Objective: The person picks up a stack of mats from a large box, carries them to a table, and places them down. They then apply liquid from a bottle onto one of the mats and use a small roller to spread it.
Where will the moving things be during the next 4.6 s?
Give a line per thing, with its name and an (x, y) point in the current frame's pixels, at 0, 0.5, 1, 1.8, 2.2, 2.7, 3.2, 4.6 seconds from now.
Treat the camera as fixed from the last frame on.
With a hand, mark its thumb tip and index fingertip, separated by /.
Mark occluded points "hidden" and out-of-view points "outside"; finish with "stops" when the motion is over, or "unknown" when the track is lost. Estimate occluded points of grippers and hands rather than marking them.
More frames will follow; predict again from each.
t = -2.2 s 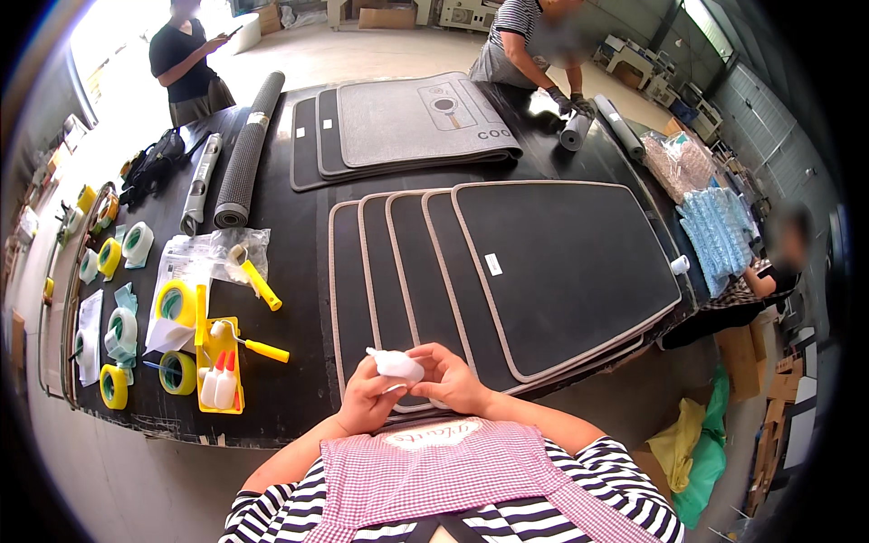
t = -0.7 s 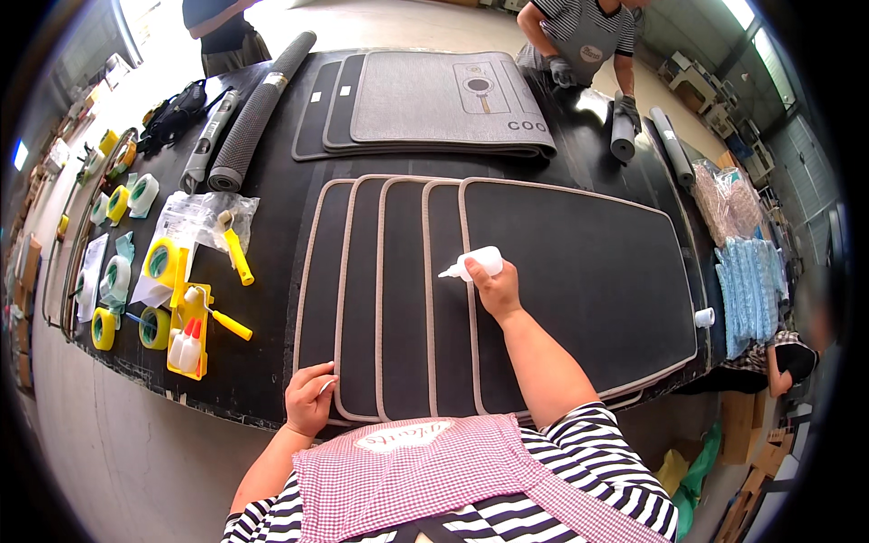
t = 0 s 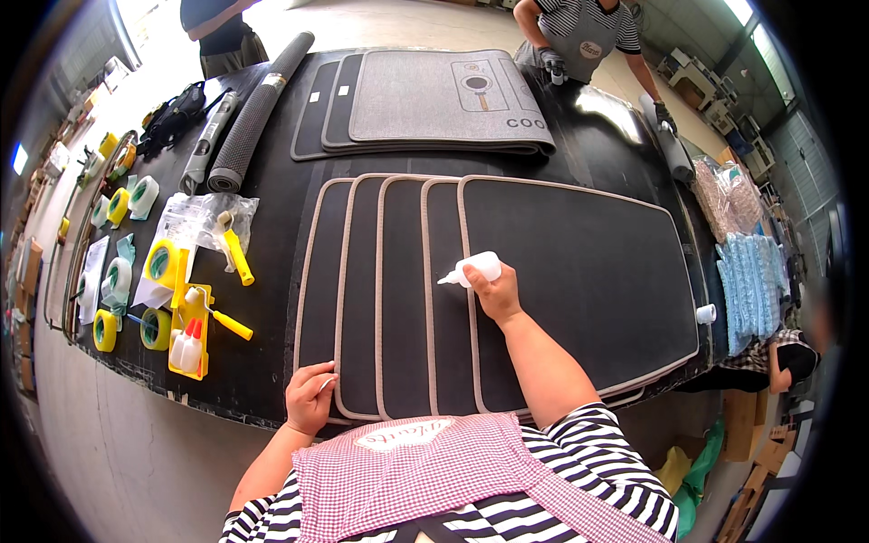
white squeeze bottle: (475, 269) (484, 274) (487, 267) (479, 283) (489, 282) (477, 268) (478, 272) (384, 351)
small stack of white labels: (324, 386) (325, 386) (325, 386) (326, 386) (326, 384) (326, 384) (326, 383) (382, 381)
right hand: (467, 266)/(466, 268) (477, 271)/(475, 271) (479, 263)/(479, 264) (471, 280)/(471, 281) (480, 278)/(478, 278) (468, 264)/(468, 265) (471, 268)/(470, 268) (394, 315)/(370, 344)

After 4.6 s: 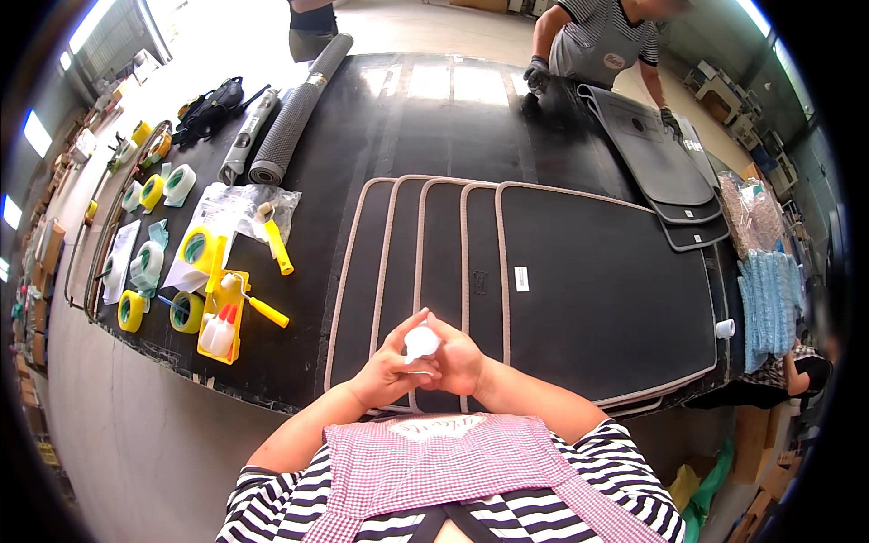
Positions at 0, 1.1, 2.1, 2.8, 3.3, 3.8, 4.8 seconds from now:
white squeeze bottle: (421, 343) (390, 329) (365, 355) (366, 355) (417, 331) (359, 355) (337, 353)
small yellow-handled roller: (255, 303) (255, 303) (255, 303) (255, 303) (255, 303) (255, 303) (467, 316)
small white label: hidden (451, 340) (478, 285) stops
small stack of white labels: (417, 373) (398, 358) (377, 378) (377, 378) (418, 358) (369, 376) (342, 372)
left hand: (430, 381)/(437, 373) (416, 361)/(415, 347) (391, 376)/(389, 367) (391, 376)/(391, 367) (439, 365)/(443, 354) (386, 380)/(386, 369) (362, 375)/(360, 368)
right hand: (433, 310)/(409, 336) (462, 333)/(465, 332) (483, 276)/(487, 277) (486, 282)/(482, 279) (440, 360)/(443, 339) (401, 325)/(395, 318) (465, 346)/(480, 308)

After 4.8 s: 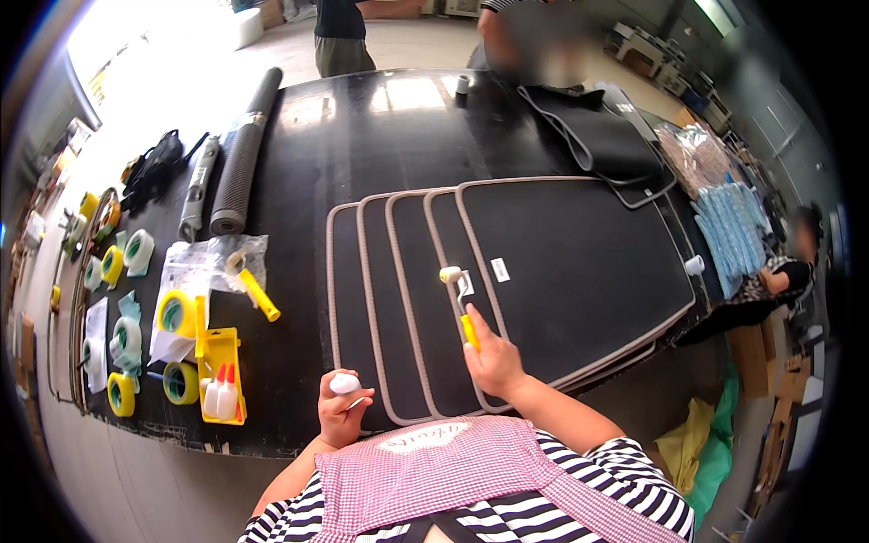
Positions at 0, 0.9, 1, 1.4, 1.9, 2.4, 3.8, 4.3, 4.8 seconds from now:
white squeeze bottle: (345, 384) (371, 373) (372, 373) (371, 373) (371, 375) (374, 372) (417, 340) (452, 286) (446, 274)
small yellow-handled roller: (464, 315) (477, 303) (475, 299) (477, 302) (483, 327) (492, 334) (345, 352) stops
small stack of white labels: (356, 402) (382, 393) (382, 392) (382, 393) (381, 394) (384, 394) (385, 382) (375, 387) (380, 388)
left hand: (375, 399)/(372, 392) (399, 392)/(396, 383) (398, 391)/(396, 382) (399, 391)/(396, 382) (398, 392)/(395, 382) (402, 394)/(401, 385) (403, 384)/(404, 378) (388, 385)/(387, 381) (391, 387)/(390, 382)
right hand: (465, 344)/(470, 306) (480, 324)/(479, 297) (478, 321)/(477, 295) (479, 322)/(478, 295) (484, 344)/(483, 316) (490, 359)/(493, 329) (417, 355)/(405, 335) (446, 295)/(451, 281) (432, 281)/(440, 275)

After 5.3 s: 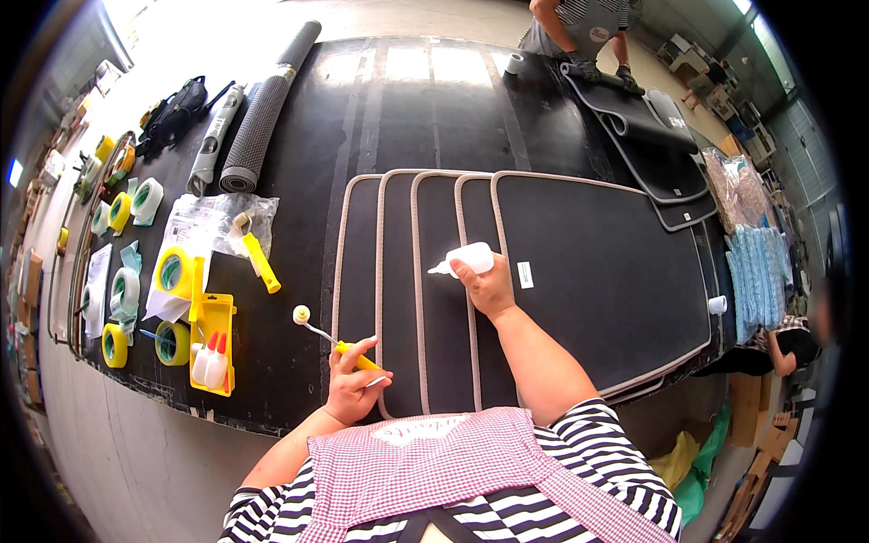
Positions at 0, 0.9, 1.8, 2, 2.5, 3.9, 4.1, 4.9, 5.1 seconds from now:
white squeeze bottle: (467, 259) (470, 277) (479, 273) (480, 279) (474, 284) (471, 273) (470, 277) (479, 278) (421, 316)
right hand: (453, 261)/(455, 261) (457, 279)/(459, 278) (464, 274)/(467, 274) (464, 280)/(466, 280) (457, 287)/(463, 287) (455, 274)/(459, 274) (453, 279)/(457, 281) (480, 268)/(469, 271) (429, 291)/(420, 322)

